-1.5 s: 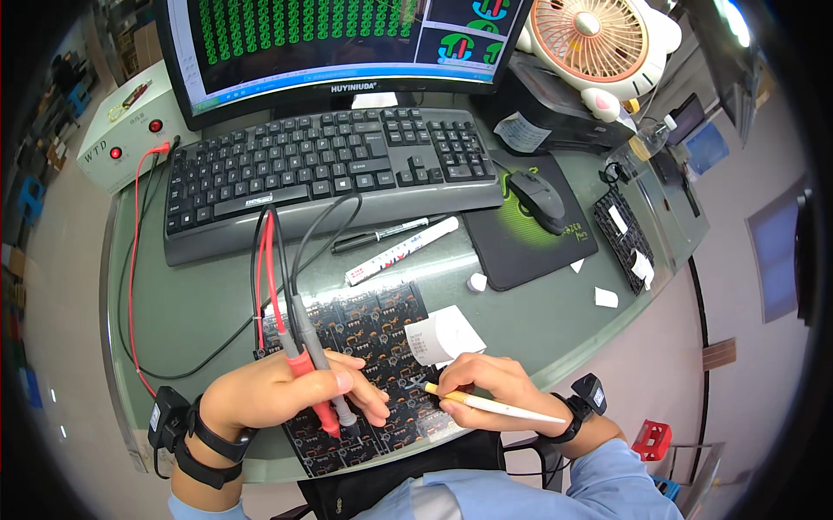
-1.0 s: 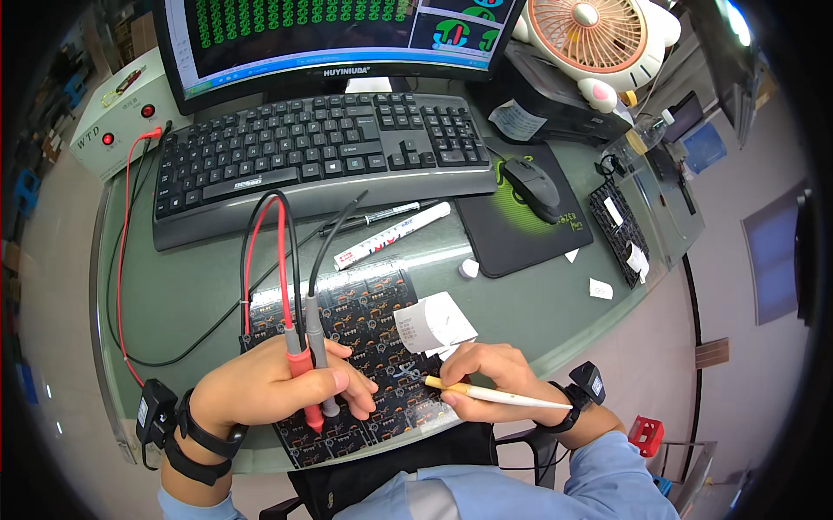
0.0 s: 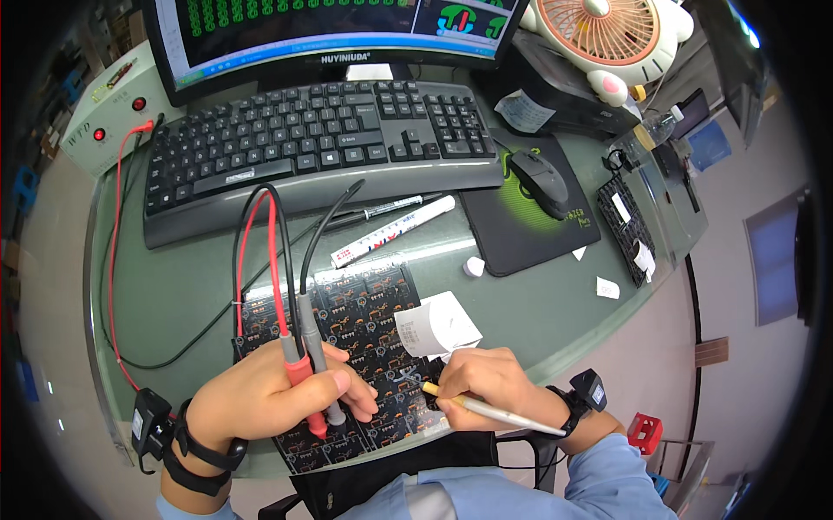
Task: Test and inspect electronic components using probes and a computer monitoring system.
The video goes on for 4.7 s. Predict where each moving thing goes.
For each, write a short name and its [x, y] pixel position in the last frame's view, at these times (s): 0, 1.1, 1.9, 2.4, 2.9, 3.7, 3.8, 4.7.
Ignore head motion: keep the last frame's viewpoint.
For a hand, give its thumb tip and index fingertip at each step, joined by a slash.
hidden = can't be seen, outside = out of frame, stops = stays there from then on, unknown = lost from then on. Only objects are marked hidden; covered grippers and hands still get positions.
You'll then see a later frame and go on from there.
red and grey test probes: [308, 370] [137, 270] [139, 274] [122, 263] [85, 133] [236, 286] [213, 273] [202, 273]
white craft knife with yellow tip: [493, 412] [515, 418] [629, 284] [626, 241] [529, 234] [443, 377] [448, 383] [622, 115]
black circuit sheet with paper tag: [349, 368] [431, 413] [632, 224] stops
black circuit sheet with paper tag: hidden [375, 391] [375, 391] [375, 391] [375, 391] [351, 354] [354, 359] [350, 352]
left hand: [349, 377]/[366, 405] [115, 224]/[135, 225] [117, 223]/[136, 227] [93, 215]/[112, 232] [80, 75]/[137, 89] [247, 251]/[278, 291] [236, 249]/[271, 289] [198, 235]/[239, 269]
right hand: [439, 402]/[454, 395] [486, 394]/[484, 388] [629, 265]/[636, 262] [611, 241]/[625, 224] [495, 231]/[504, 196] [432, 411]/[403, 375] [433, 404]/[409, 365] [601, 90]/[609, 84]

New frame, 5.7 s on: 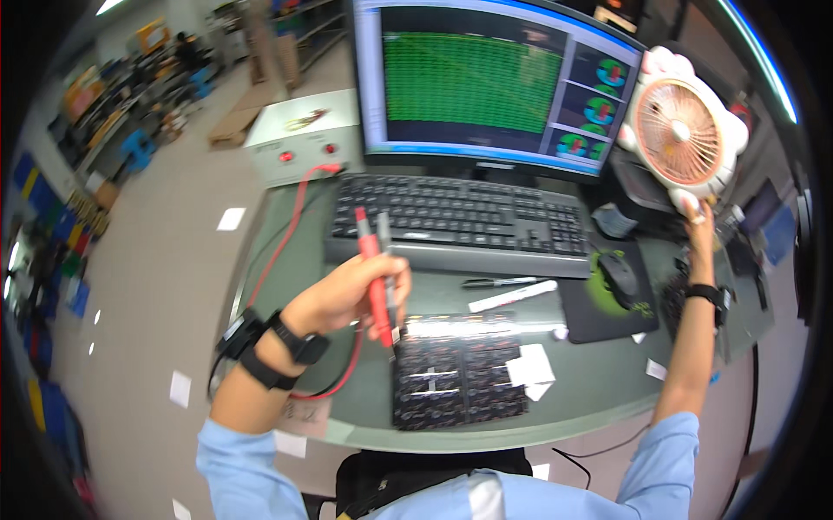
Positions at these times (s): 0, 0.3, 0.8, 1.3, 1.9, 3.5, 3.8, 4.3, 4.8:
red and grey test probes: [379, 276] [371, 267] [397, 274] [425, 285] [442, 303] [451, 323] [451, 330] [450, 324] [452, 322]
white craft knife with yellow tip: hidden hidden [682, 219] [703, 238] [595, 316] [590, 315] [608, 285] [572, 249] [586, 230]
left hand: [400, 258]/[399, 299] [386, 239]/[388, 278] [413, 255]/[423, 286] [464, 304]/[471, 300] [479, 328]/[466, 319] [484, 351]/[474, 333] stops
right hand: [688, 199]/[695, 196] [684, 194]/[688, 192] [666, 202]/[680, 195] [694, 212]/[714, 211] [565, 303]/[573, 289] [560, 301]/[568, 293] [585, 255]/[584, 247] [559, 230]/[561, 226] [578, 213]/[578, 211]

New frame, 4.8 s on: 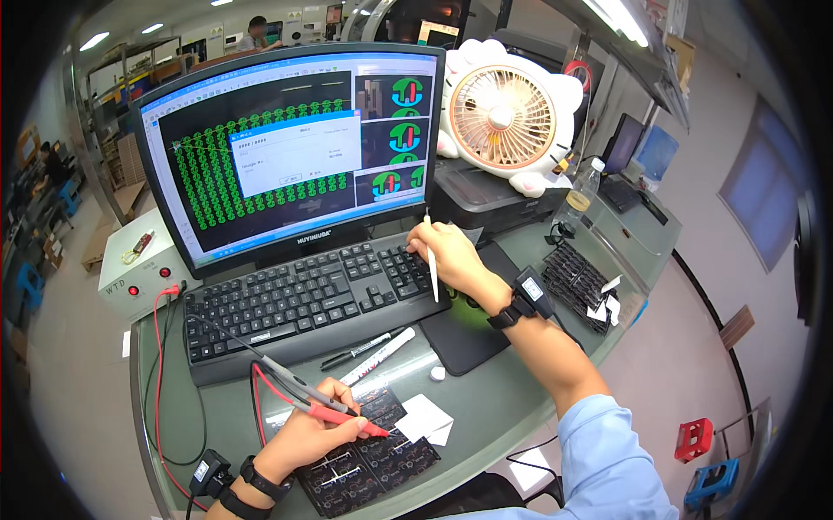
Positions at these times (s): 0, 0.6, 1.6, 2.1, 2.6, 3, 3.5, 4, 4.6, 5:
red and grey test probes: [325, 407] [330, 401] [245, 381] [325, 416] [330, 419] [333, 415] stops
white craft knife with yellow tip: [431, 259] [433, 276] [448, 326] [498, 302] [490, 300] stops
left hand: [364, 424]/[350, 408] [369, 417]/[356, 407] [245, 360]/[278, 369] [347, 410]/[357, 413] [361, 425]/[367, 417] [365, 423]/[371, 415] stops
right hand: [416, 246]/[416, 244] [415, 265]/[416, 261] [423, 316]/[423, 308] [478, 296]/[483, 270] [480, 300]/[480, 268] [480, 304]/[478, 278] stops

